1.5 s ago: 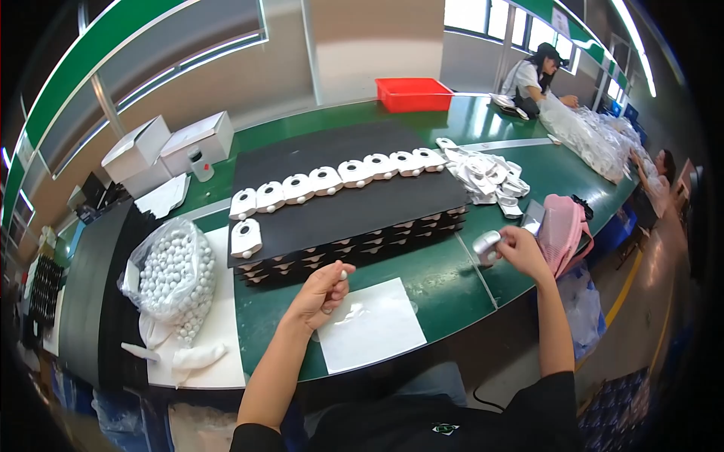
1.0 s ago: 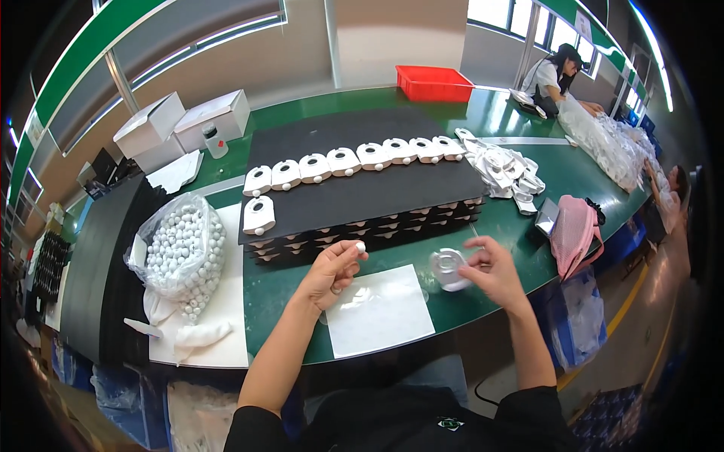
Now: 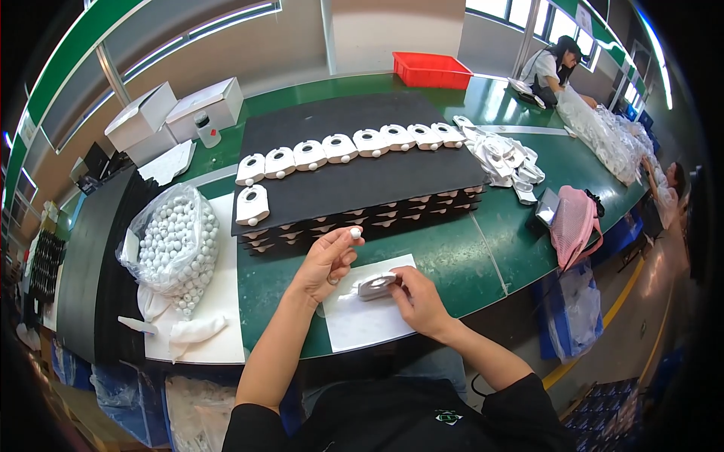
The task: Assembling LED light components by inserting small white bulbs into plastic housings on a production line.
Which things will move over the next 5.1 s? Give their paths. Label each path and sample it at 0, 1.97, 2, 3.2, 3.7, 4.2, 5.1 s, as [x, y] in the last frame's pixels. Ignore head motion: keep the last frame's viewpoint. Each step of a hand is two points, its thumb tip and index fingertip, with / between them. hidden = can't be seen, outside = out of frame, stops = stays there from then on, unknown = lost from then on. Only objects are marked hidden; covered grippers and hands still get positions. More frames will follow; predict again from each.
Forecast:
white plastic housing: [377, 286] [286, 197] stops
white plastic housing: hidden hidden hidden [506, 175] [386, 274] [382, 279] [420, 252]
small white bulb: [355, 233] [289, 213] stops
small white bulb: hidden [335, 273] [334, 272] [352, 239] [350, 234] [350, 231] [382, 260]
left hand: [350, 234]/[360, 230] [333, 228]/[351, 232] [330, 228]/[348, 232] [342, 232]/[356, 238] [347, 236]/[351, 227] [347, 237]/[352, 230] [384, 270]/[383, 254]
right hand: [394, 286]/[394, 277] [300, 187]/[303, 175] [304, 186]/[306, 173] [514, 184]/[515, 184] [401, 280]/[397, 272] [397, 283]/[395, 277] [422, 257]/[416, 249]

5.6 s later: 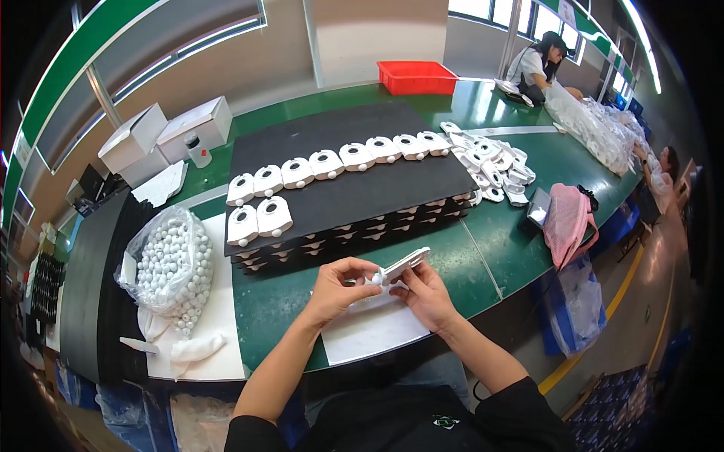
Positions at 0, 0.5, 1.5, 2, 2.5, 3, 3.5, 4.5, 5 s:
white plastic housing: [402, 266] [351, 227] [307, 206] stops
white plastic housing: hidden hidden hidden hidden hidden hidden [485, 230] [407, 274] [369, 293]
small white bulb: [376, 278] [355, 261] [311, 223] stops
handful of small white bulbs: hidden hidden hidden hidden hidden hidden [207, 253] [343, 261] [340, 261]
left hand: [379, 294]/[376, 279] [364, 270]/[356, 250] [274, 230]/[269, 218] [178, 239]/[168, 235] [177, 239]/[169, 242] [112, 229]/[122, 229] [196, 231]/[210, 222] [346, 245]/[355, 247] [352, 254]/[355, 240]
right hand: [407, 269]/[400, 261] [370, 228]/[364, 211] unknown

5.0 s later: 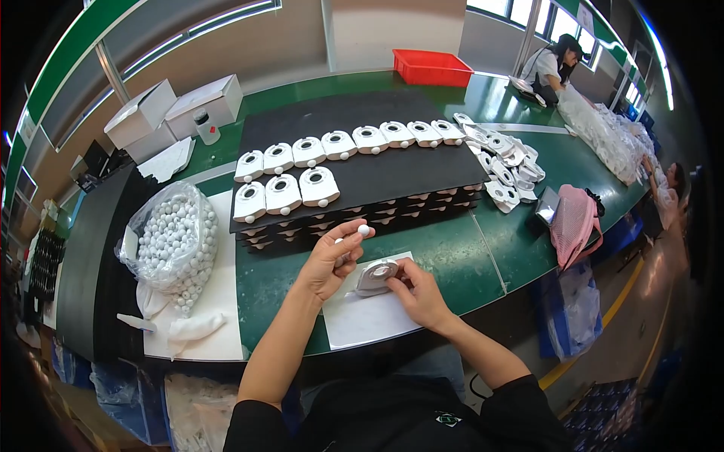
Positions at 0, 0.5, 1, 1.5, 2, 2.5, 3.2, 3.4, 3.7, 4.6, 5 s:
white plastic housing: [376, 277] [371, 285] [422, 248] [419, 249] [396, 233] [353, 180] stops
white plastic housing: [502, 195] [502, 195] [502, 195] [502, 195] [502, 195] [502, 195] [493, 192] [511, 188] [492, 223] [379, 276] [371, 285]
handful of small white bulbs: [348, 243] [348, 244] [363, 253] [362, 257] [352, 252] [351, 253] [350, 252] [349, 251] [352, 251] [348, 243] [354, 237]
left hand: [361, 237]/[364, 222] [359, 233]/[361, 229] [384, 256]/[384, 246] [385, 261]/[383, 255] [382, 266]/[371, 261] [351, 224]/[363, 235] [352, 227]/[361, 238] [355, 228]/[364, 232] [362, 236]/[367, 226] [354, 230]/[357, 230] [358, 231]/[364, 221]
right hand: [391, 282]/[391, 272] [390, 285]/[387, 276] [421, 253]/[418, 242] [420, 254]/[416, 242] [403, 241]/[396, 226] [363, 175]/[367, 167] [495, 199]/[496, 187] [517, 190]/[519, 186] [497, 229]/[499, 219] [393, 281]/[392, 273] [392, 285]/[387, 276]

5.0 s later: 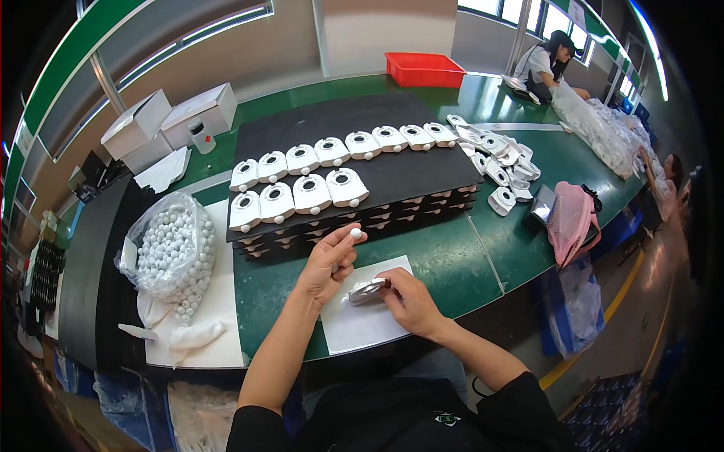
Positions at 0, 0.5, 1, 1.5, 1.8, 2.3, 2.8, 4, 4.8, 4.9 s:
white plastic housing: [368, 290] [418, 248] [414, 250] [389, 203] [384, 177] stops
white plastic housing: [501, 200] [501, 200] [501, 200] [501, 200] [501, 200] [491, 225] [482, 247] [375, 284] [418, 251] [416, 252]
handful of small white bulbs: [350, 243] [357, 256] [355, 261] [350, 258] [343, 263] [344, 267] hidden [358, 235] [380, 259] [381, 261]
left hand: [352, 238]/[359, 227] [377, 253]/[376, 251] [382, 264]/[377, 260] [373, 262]/[369, 258] [349, 232]/[361, 239] [356, 240]/[361, 240] [349, 237]/[360, 238] [355, 239]/[361, 229] [383, 270]/[377, 256] [384, 271]/[378, 258]
right hand: [388, 290]/[383, 281] [419, 254]/[411, 246] [414, 256]/[408, 246] [403, 211]/[397, 199] [395, 171]/[395, 162] [493, 185]/[497, 173] [484, 261]/[497, 252] [392, 287]/[391, 279] [419, 257]/[411, 249] [418, 257]/[410, 248]

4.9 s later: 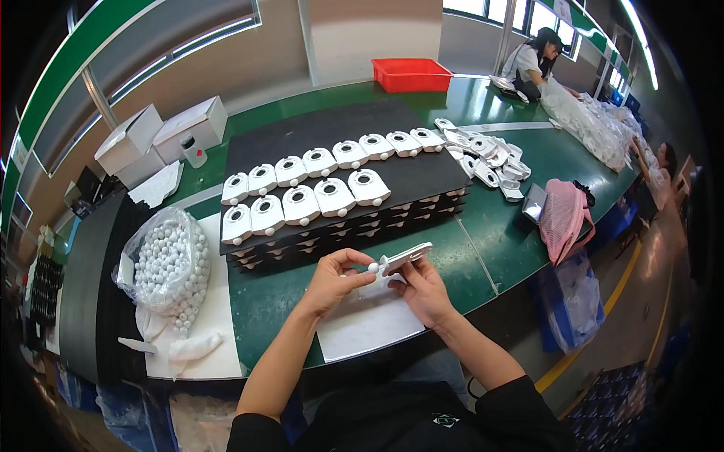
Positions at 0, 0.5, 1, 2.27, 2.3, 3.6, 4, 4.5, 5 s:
white plastic housing: [406, 258] [389, 260] [411, 171] [396, 176] stops
white plastic housing: hidden hidden hidden [491, 186] [485, 193] [361, 297] [407, 255] [407, 256] [396, 259]
handful of small white bulbs: [372, 268] hidden hidden [332, 258] [333, 257] [338, 255] [361, 254] [371, 266] hidden
left hand: [375, 278]/[369, 265] [381, 296]/[373, 267] [349, 247]/[357, 246] [325, 237]/[340, 246] [324, 237]/[340, 246] [340, 243]/[347, 231] [360, 254]/[364, 250] [376, 277]/[371, 261] [381, 290]/[371, 269]
right hand: [409, 262]/[400, 254] [400, 267]/[391, 254] [421, 165]/[422, 156] [500, 197]/[511, 185] [495, 204]/[509, 189] [378, 296]/[374, 286] [411, 260]/[407, 249] [412, 259]/[407, 250] [405, 263]/[401, 253]

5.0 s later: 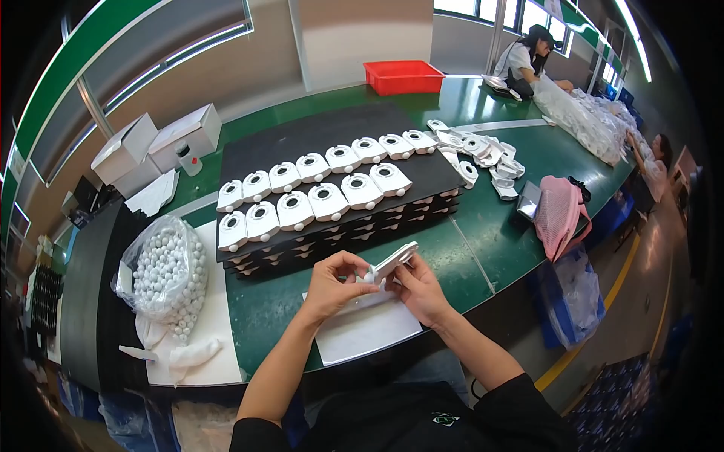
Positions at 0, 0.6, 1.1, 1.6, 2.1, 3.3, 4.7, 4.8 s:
white plastic housing: [391, 262] [407, 184] [418, 176] stops
white plastic housing: [467, 173] [467, 173] [470, 189] [472, 202] [431, 241] [359, 300] [388, 275] [393, 277]
handful of small white bulbs: hidden hidden [316, 275] [329, 262] [335, 251] [340, 246] hidden hidden
left hand: [377, 293]/[367, 273] [345, 258]/[347, 257] [319, 250]/[329, 246] [332, 268]/[330, 248] [329, 247]/[338, 250] [338, 252]/[340, 239] [371, 308]/[359, 298] [377, 309]/[363, 299]
right hand: [400, 265]/[396, 255] [428, 182]/[426, 169] [451, 152]/[450, 147] [468, 216]/[483, 213] [451, 247]/[449, 239] [375, 296]/[373, 288] [394, 276]/[387, 270] [396, 278]/[392, 275]

